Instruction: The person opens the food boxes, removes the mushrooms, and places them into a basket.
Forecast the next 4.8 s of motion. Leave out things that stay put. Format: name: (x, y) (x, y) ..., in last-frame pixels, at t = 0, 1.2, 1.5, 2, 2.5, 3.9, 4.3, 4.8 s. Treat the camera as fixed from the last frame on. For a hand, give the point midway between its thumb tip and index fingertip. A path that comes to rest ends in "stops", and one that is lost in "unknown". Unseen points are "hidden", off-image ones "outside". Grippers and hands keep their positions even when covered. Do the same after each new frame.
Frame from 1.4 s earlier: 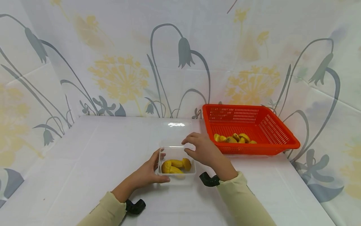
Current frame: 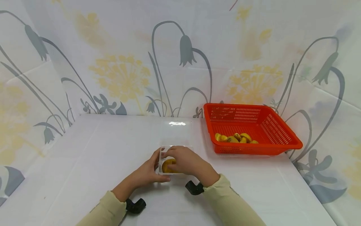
yellow mushroom: (168, 167) (171, 168) (172, 168) (171, 167) (172, 164) (191, 139) (203, 130) (219, 123)
right hand: (165, 163) (169, 170) (171, 171) (170, 169) (171, 161) (193, 135) (206, 126) (224, 118)

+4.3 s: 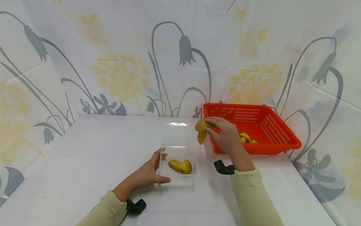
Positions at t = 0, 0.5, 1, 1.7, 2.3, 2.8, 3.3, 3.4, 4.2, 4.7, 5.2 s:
yellow mushroom: (202, 130) (218, 123) (232, 121) (247, 129) (253, 135) (255, 140) stops
right hand: (205, 125) (223, 118) (238, 116) (253, 121) (257, 129) (258, 128) (248, 125) (247, 124) (228, 127) (212, 131) (199, 138)

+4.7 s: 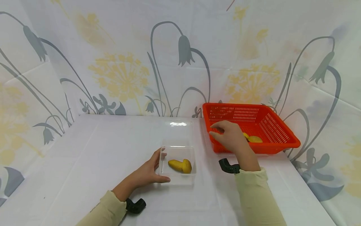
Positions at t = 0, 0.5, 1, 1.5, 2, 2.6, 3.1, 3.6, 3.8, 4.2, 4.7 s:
yellow mushroom: (180, 166) (180, 166) (180, 166) (180, 166) (180, 166) (178, 166) (178, 166) (178, 164) (178, 163) (175, 162) (173, 158)
right hand: (212, 131) (199, 137) (189, 145) (181, 156) (179, 163) (182, 168) (183, 169) (184, 170) (185, 170) (178, 171) (177, 165)

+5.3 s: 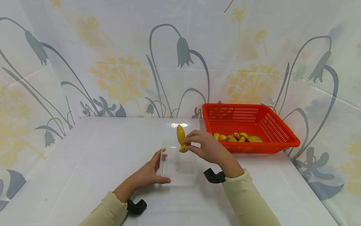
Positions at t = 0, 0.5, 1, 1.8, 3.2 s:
yellow mushroom: (182, 139) (193, 130) (203, 124) (219, 121) (224, 129)
right hand: (186, 148) (196, 137) (205, 131) (220, 124) (227, 127)

